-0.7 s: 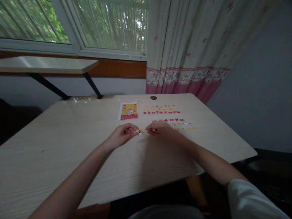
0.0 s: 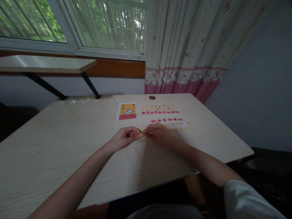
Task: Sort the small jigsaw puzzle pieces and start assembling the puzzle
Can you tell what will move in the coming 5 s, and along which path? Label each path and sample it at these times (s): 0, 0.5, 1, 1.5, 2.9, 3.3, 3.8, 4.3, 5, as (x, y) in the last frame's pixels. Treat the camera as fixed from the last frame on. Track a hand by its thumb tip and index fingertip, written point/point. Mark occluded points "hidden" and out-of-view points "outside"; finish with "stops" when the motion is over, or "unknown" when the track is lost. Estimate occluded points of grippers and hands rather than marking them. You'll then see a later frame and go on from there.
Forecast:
yellow patterned puzzle piece: (141, 134) (166, 113) (164, 112) (166, 128) hidden hidden hidden hidden (165, 138)
white and yellow puzzle piece: (138, 134) (138, 134) hidden hidden (132, 136) (138, 135) (139, 138) (141, 135) (156, 119)
left hand: (141, 137)/(140, 136) (133, 132)/(133, 133) (138, 138)/(143, 133) (136, 137)/(140, 135) (133, 137)/(132, 136) (136, 137)/(134, 136) (139, 141)/(137, 133) (138, 136)/(137, 132) (135, 136)/(138, 133)
right hand: (144, 135)/(144, 135) (167, 112)/(166, 112) (166, 113)/(165, 113) (168, 127)/(168, 128) (149, 133)/(147, 134) (144, 138)/(140, 135) (142, 139)/(142, 136) (146, 134)/(145, 134) (159, 119)/(158, 119)

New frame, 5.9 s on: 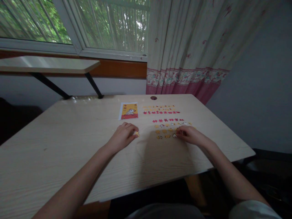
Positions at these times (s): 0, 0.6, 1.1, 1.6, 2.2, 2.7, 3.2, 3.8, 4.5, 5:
yellow puzzle piece with dark spot: (136, 133) (142, 132) (144, 133) (157, 119) (164, 119) (182, 133) stops
left hand: (138, 135)/(138, 133) (141, 132)/(136, 134) (142, 134)/(138, 135) (137, 130)/(135, 132) (132, 130)/(131, 133) (133, 131)/(132, 133) (133, 131)/(132, 134) (133, 131)/(132, 133) (132, 129)/(131, 131) (129, 127)/(128, 121)
right hand: (178, 135)/(178, 136) (160, 132)/(158, 133) (148, 134)/(148, 134) (160, 120)/(159, 120) (168, 118)/(166, 119) (184, 134)/(183, 134) (184, 134)/(183, 135) (185, 134)/(183, 133) (164, 108)/(162, 109) (157, 108)/(157, 106)

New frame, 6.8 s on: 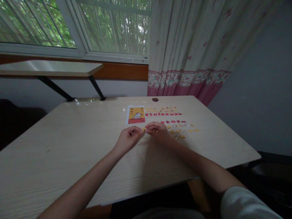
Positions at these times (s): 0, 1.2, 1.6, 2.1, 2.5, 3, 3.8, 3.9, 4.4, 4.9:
yellow and red puzzle piece: (144, 130) (142, 131) (144, 130) (151, 122) (147, 130) stops
left hand: (144, 132)/(142, 134) (139, 131)/(138, 133) (140, 131)/(139, 133) (139, 131)/(139, 132) (133, 127)/(134, 128) (131, 127)/(132, 128) stops
right hand: (145, 131)/(145, 128) (146, 133)/(143, 130) (147, 131)/(144, 128) (153, 123)/(150, 119) (149, 130)/(148, 127) (149, 133)/(146, 131) (161, 114)/(159, 114) (164, 109)/(163, 110) (163, 109)/(162, 109) (162, 109)/(161, 107)

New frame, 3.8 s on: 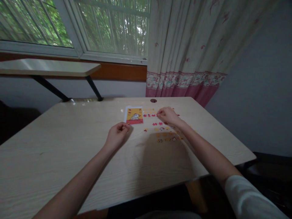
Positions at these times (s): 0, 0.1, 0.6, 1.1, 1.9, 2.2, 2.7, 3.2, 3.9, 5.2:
yellow and red puzzle piece: hidden hidden (159, 111) (159, 110) (138, 132) (137, 131) (139, 130) (123, 131) stops
left hand: (129, 128)/(130, 128) (129, 128)/(130, 128) (128, 127)/(129, 128) (129, 127)/(129, 129) (137, 132)/(137, 133) (136, 131)/(136, 133) (137, 133)/(138, 128) (122, 132)/(123, 131) stops
right hand: (159, 115)/(157, 115) (162, 111)/(161, 111) (161, 111)/(160, 110) (161, 110)/(159, 108) (141, 130)/(139, 128) (139, 135)/(138, 130) (141, 132)/(140, 128) (148, 130)/(146, 128) stops

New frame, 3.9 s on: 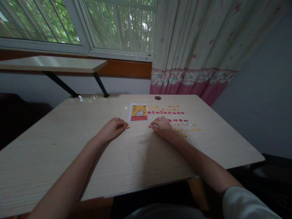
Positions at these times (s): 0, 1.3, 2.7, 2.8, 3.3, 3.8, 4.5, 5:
right hand: (152, 126)/(151, 125) (152, 125)/(151, 124) (152, 125)/(151, 124) (152, 124)/(152, 124) (157, 119)/(156, 119) (155, 105)/(153, 105) (151, 107)/(149, 106) (152, 107)/(147, 107)

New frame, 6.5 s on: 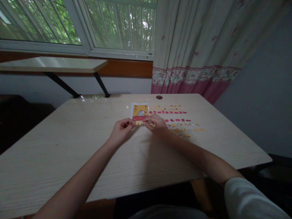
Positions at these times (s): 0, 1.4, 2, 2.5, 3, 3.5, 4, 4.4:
left hand: (135, 124)/(134, 126) (128, 128)/(130, 127) (128, 128)/(133, 128) (129, 128)/(133, 128) (128, 128)/(134, 128) (127, 126)/(134, 125) stops
right hand: (144, 123)/(142, 122) (138, 125)/(138, 126) (139, 125)/(139, 126) (137, 127)/(137, 128) (138, 126)/(138, 126) (155, 108)/(154, 107) (154, 110)/(152, 110) (154, 109)/(151, 108)

